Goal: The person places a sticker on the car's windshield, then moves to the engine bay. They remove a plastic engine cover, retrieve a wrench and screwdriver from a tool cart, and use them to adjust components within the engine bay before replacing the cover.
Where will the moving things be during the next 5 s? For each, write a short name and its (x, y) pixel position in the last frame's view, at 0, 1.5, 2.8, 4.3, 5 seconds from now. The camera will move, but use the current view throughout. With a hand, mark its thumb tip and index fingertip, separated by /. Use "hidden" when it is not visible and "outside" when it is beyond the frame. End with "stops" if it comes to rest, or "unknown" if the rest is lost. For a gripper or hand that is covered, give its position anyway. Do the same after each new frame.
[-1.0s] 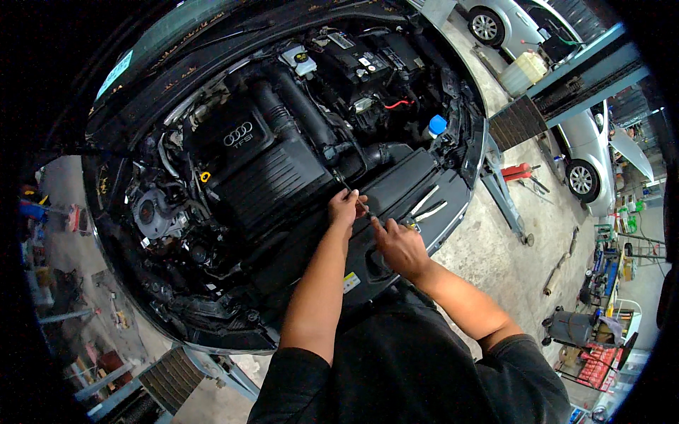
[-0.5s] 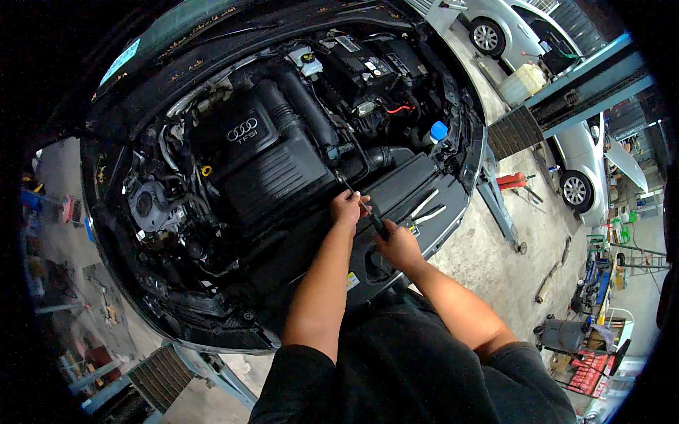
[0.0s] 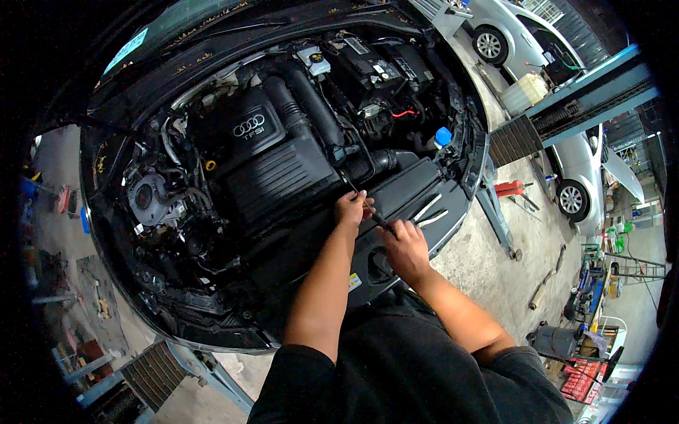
long screwdriver with dark green handle: (367, 206) (366, 206) (358, 240) stops
left hand: (363, 191)/(365, 193) (354, 189)/(356, 190) (382, 251)/(376, 240) (325, 190)/(305, 175) (326, 190)/(306, 176)
right hand: (384, 240)/(384, 225) (380, 245)/(386, 222) (415, 212)/(406, 196) (348, 179)/(332, 176) (349, 179)/(333, 175)

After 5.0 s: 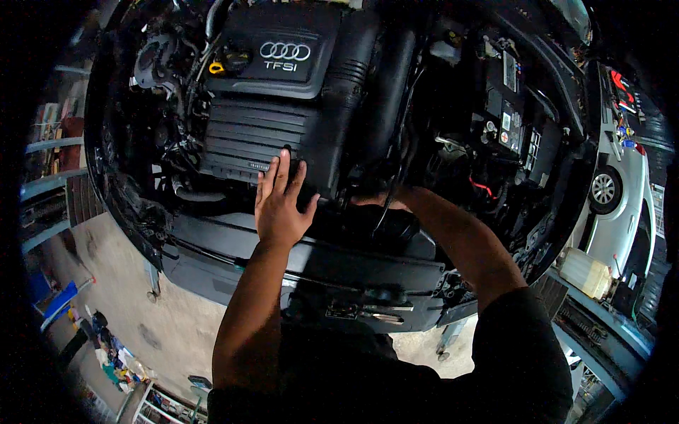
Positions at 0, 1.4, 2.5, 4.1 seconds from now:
left hand: (313, 195)/(303, 162) (313, 196)/(305, 159) (315, 195)/(304, 158) (343, 228)/(340, 216)
right hand: (349, 204)/(347, 177) (344, 204)/(347, 173) (344, 206)/(344, 175) (381, 208)/(385, 186)

